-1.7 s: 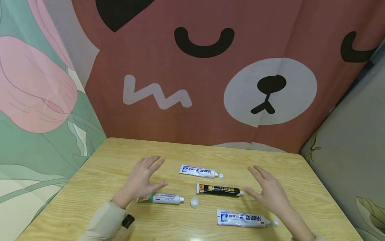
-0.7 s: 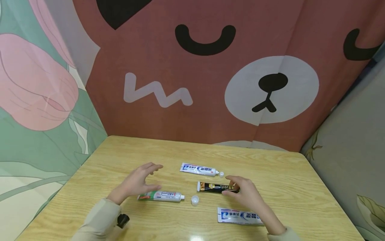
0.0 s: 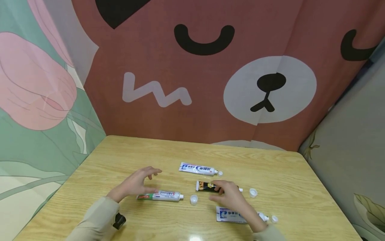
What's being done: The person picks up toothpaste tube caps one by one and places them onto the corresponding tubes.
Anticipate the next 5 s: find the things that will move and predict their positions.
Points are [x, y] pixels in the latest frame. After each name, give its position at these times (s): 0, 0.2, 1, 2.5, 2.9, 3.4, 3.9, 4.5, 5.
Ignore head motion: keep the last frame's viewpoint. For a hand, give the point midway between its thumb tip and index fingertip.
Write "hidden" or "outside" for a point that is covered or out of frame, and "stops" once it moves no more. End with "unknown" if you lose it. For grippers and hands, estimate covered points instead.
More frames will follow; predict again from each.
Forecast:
green and white toothpaste tube: [159, 195] [159, 195] [159, 195] [161, 195] [161, 193] [163, 191] [164, 189] stops
wide white toothpaste cap: [194, 199] [194, 199] [194, 199] [195, 197] [195, 195] [195, 193] [192, 190] [189, 190] [188, 189]
left hand: [162, 182] [161, 184] [163, 187] [161, 198] [161, 195] [162, 192] [164, 191] stops
right hand: [211, 191] [207, 192] [197, 197] [194, 200] [195, 198] [194, 196] [191, 192] stops

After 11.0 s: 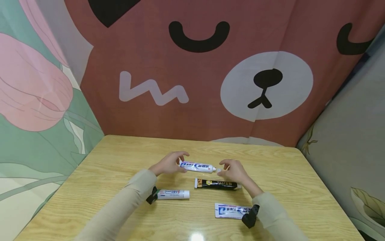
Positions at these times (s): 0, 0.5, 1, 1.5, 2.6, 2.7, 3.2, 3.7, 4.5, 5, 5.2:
small white toothpaste cap: [218, 171] [218, 171] [219, 170] [219, 169] [223, 167] [223, 166] [223, 166] [220, 164] stops
left hand: [190, 164] [194, 164] [194, 169] [194, 169] [194, 168] [194, 167] [195, 163] [196, 161] stops

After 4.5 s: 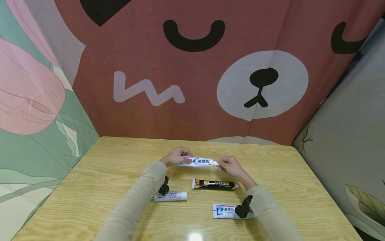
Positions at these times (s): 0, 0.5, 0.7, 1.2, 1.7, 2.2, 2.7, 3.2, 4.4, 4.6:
blue and white toothpaste tube: [196, 161] [196, 161] [195, 161] [197, 161] [196, 162] [196, 162] [196, 163] [197, 161] [197, 166] [200, 171]
right hand: [219, 165] [218, 163] [218, 164] [220, 165] [218, 165] [217, 165] [217, 165] [218, 165] [221, 167] [227, 167]

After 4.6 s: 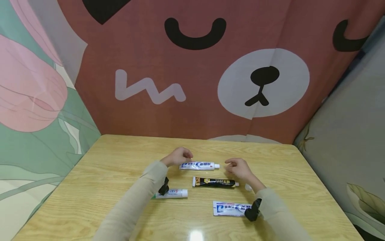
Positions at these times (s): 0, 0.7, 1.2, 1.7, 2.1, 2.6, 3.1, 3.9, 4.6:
left hand: [194, 160] [206, 165] [211, 170] [216, 176] [219, 177] [221, 179] [221, 183] stops
right hand: [228, 165] [237, 167] [244, 172] [251, 177] [253, 182] [251, 185] stops

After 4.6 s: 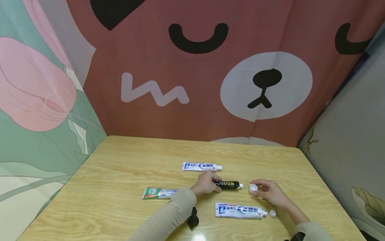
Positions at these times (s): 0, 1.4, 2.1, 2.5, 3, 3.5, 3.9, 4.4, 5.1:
wide white toothpaste cap: [253, 187] [251, 184] [249, 183] [247, 182] [247, 183] stops
right hand: [253, 187] [251, 185] [249, 185] [249, 178] [251, 184] stops

